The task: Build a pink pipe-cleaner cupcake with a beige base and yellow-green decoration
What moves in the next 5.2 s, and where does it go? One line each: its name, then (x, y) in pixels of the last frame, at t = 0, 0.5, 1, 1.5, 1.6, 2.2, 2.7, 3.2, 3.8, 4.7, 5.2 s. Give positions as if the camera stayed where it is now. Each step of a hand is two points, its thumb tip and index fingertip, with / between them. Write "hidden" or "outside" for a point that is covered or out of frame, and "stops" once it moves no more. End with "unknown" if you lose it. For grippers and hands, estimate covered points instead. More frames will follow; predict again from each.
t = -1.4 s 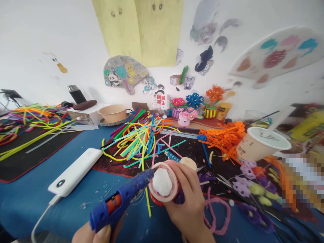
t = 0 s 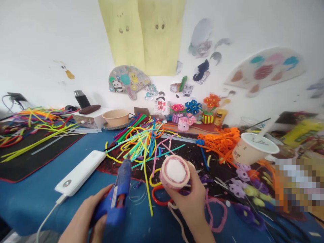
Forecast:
blue hot glue gun: hidden (108, 184) (110, 176) stops
pink pipe-cleaner cupcake body: (175, 173) (185, 169) (166, 172) stops
beige coiled pipe-cleaner disc: (188, 166) (188, 166) (188, 166) (185, 166) (186, 166) (188, 123) (186, 124) (178, 129) (169, 154) (172, 173) (175, 167)
right hand: (167, 180)/(178, 161) (176, 177)/(188, 159) (160, 187)/(169, 161) (184, 158)/(185, 153) (184, 158)/(184, 154) (203, 119)/(194, 134) (194, 125)/(192, 133) (184, 133)/(185, 137) (172, 152)/(174, 153) (176, 175)/(177, 188) unknown

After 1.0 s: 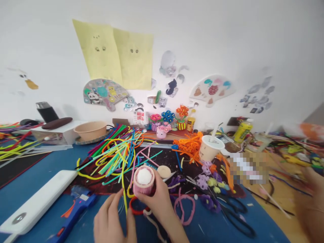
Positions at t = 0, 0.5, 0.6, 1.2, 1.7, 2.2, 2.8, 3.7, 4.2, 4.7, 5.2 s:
beige coiled pipe-cleaner disc: (164, 172) (163, 173) (164, 173) (154, 134) (152, 135) (147, 140) (141, 162) (146, 181) (148, 174) (149, 176) (147, 175)
left hand: (130, 205)/(122, 189) (132, 166)/(127, 164) (133, 157)/(134, 155) (152, 132)/(151, 141) (137, 135)/(145, 133) (151, 139)/(149, 147) (141, 155)/(140, 165) (144, 177)/(141, 181) (142, 177)/(145, 181) (145, 172)/(147, 184) (140, 170)/(137, 183)
right hand: (137, 198)/(146, 170) (161, 165)/(162, 160) (161, 165)/(162, 161) (163, 130)/(160, 142) (157, 135)/(158, 142) (149, 143)/(152, 146) (142, 160)/(145, 161) (149, 182)/(152, 194) unknown

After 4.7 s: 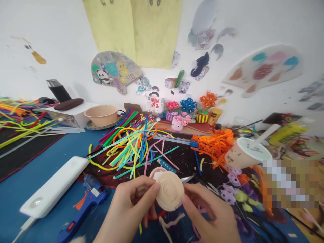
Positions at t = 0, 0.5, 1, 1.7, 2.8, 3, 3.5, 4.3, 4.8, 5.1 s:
pink pipe-cleaner cupcake body: (157, 176) (157, 176) (164, 184) (164, 181) (165, 179) (165, 179) (164, 182) (167, 184) stops
beige coiled pipe-cleaner disc: (169, 191) (165, 186) (156, 181) (161, 184) (164, 179) (164, 178) (162, 179) (164, 182) stops
left hand: (165, 186)/(164, 197) (157, 179)/(153, 193) (148, 174)/(145, 189) (152, 177)/(150, 189) unknown
right hand: (178, 193)/(175, 197) (176, 184)/(172, 194) (156, 202)/(159, 171) (159, 193)/(162, 170) (167, 186)/(168, 169) (168, 187)/(168, 170) (165, 191)/(167, 172) (161, 188)/(160, 174) stops

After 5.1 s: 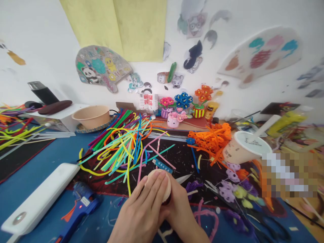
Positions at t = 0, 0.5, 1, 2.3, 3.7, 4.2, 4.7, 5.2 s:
pink pipe-cleaner cupcake body: (160, 188) (162, 182) (166, 180) (171, 182) (171, 180) stops
beige coiled pipe-cleaner disc: (158, 185) (166, 198) (170, 196) (175, 200) (172, 191) (173, 189) (169, 187) (169, 186)
left hand: (165, 202)/(170, 180) (154, 190)/(154, 168) (165, 186)/(158, 166) (172, 184)/(165, 170) (162, 177)/(162, 166) (167, 184)/(161, 166) (173, 185)/(160, 165) (174, 187)/(161, 166)
right hand: (158, 191)/(153, 177) (160, 195)/(165, 174) (176, 190)/(172, 170) (179, 183)/(175, 178) (183, 183)/(172, 170) (181, 183)/(175, 167) (179, 189)/(178, 167) (180, 181)/(177, 167)

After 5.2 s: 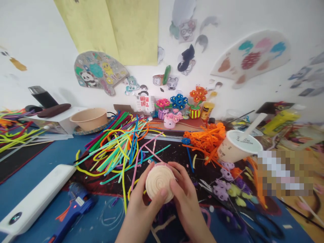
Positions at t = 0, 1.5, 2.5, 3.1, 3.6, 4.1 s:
beige coiled pipe-cleaner disc: (160, 184) (166, 191) (167, 190) (167, 190) (165, 189) (160, 191)
left hand: (164, 185)/(154, 165) (168, 198)/(156, 167) (172, 196)/(159, 164) (172, 196)/(160, 165) (169, 190)/(159, 163) (167, 181)/(160, 162)
right hand: (171, 179)/(169, 166) (175, 181)/(177, 170) (177, 182)/(177, 169) (177, 182)/(177, 169) (172, 188)/(174, 169) (166, 190)/(174, 170)

